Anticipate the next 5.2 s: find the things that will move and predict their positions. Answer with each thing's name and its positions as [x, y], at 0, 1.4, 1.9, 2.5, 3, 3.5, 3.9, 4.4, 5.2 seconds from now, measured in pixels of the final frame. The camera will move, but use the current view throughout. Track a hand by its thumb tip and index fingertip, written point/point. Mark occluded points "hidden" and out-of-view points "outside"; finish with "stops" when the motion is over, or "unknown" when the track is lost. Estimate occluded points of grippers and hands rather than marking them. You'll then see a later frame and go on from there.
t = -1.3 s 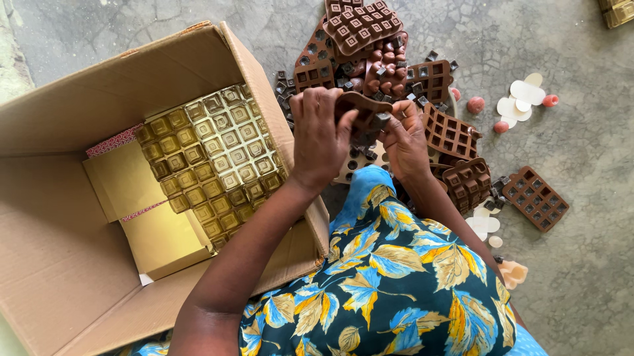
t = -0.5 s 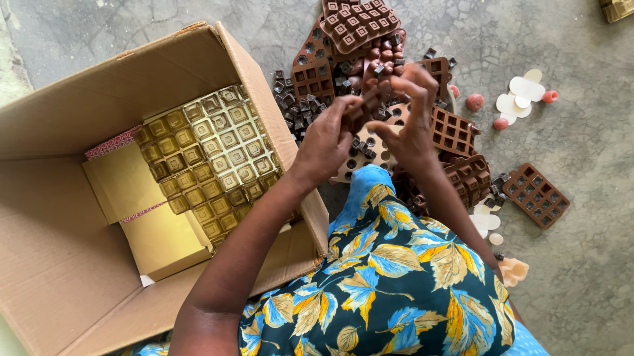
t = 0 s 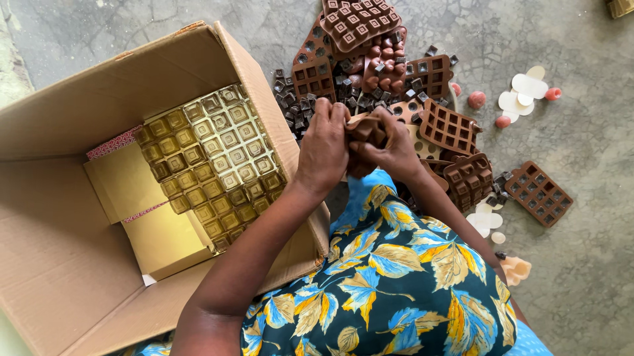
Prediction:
brown silicone mold with square cavities: [364, 135] [356, 105] [362, 104] [362, 112] [368, 121] [364, 126] [358, 137] [367, 111] [367, 106]
left hand: [343, 134]/[343, 118] [347, 109]/[339, 106] [338, 124]/[341, 106] [334, 125]/[341, 103] [353, 138]/[364, 116] [339, 133]/[335, 103] [337, 132]/[331, 120] [348, 125]/[348, 93] [336, 123]/[334, 107]
right hand: [356, 148]/[360, 127] [391, 115]/[404, 78] [367, 124]/[377, 101] [357, 129]/[377, 106] [356, 127]/[373, 106] [359, 142]/[371, 122] [355, 162]/[356, 153] [344, 151]/[367, 101] [360, 153]/[370, 104]

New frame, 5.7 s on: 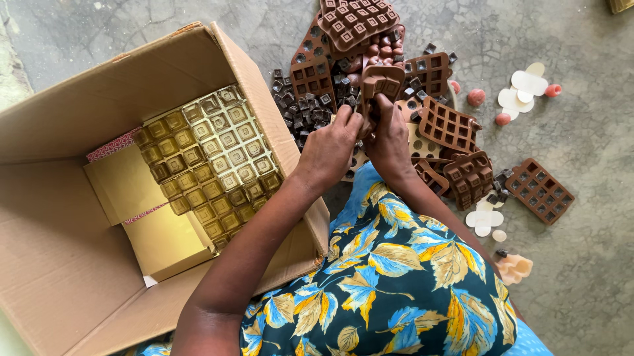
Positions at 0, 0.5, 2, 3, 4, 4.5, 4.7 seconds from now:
brown silicone mold with square cavities: [377, 101] [377, 96] [364, 110] [361, 116] [358, 118] [376, 123] [375, 120]
left hand: [349, 137]/[354, 124] [347, 127]/[349, 113] [348, 129]/[344, 104] [340, 132]/[345, 107] [360, 147]/[373, 133] [379, 163]/[370, 111] [362, 129]/[364, 112]
right hand: [367, 124]/[380, 94] [371, 126]/[388, 97] [369, 136]/[400, 83] [369, 140]/[375, 104] [368, 123]/[380, 109] [396, 112]/[399, 95] [389, 110]/[377, 109]

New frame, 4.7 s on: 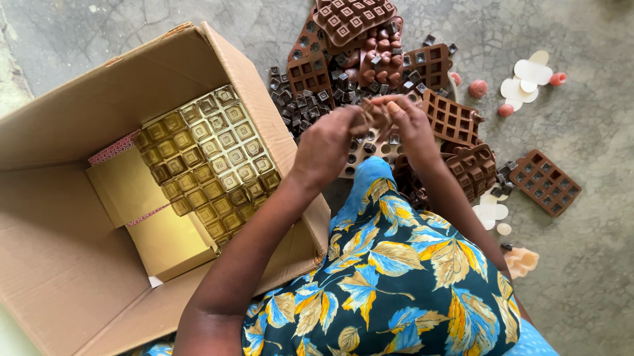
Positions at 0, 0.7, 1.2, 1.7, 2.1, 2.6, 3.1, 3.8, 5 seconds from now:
brown silicone mold with square cavities: [372, 117] [370, 137] [363, 130] [366, 133] [377, 126] [356, 122] [365, 116] [373, 103] [424, 174]
left hand: [359, 126]/[361, 109] [361, 135]/[363, 120] [353, 124]/[355, 108] [358, 124]/[355, 108] [351, 126]/[343, 98] [336, 113]/[329, 104] [347, 120]/[334, 111] [337, 119]/[334, 101] [350, 162]/[339, 135]
right hand: [387, 107]/[374, 106] [375, 118]/[390, 107] [360, 130]/[370, 104] [375, 123]/[380, 104] [392, 108]/[395, 99] [367, 137]/[374, 95] [373, 122]/[390, 92] [363, 133]/[393, 82] [433, 108]/[444, 87]

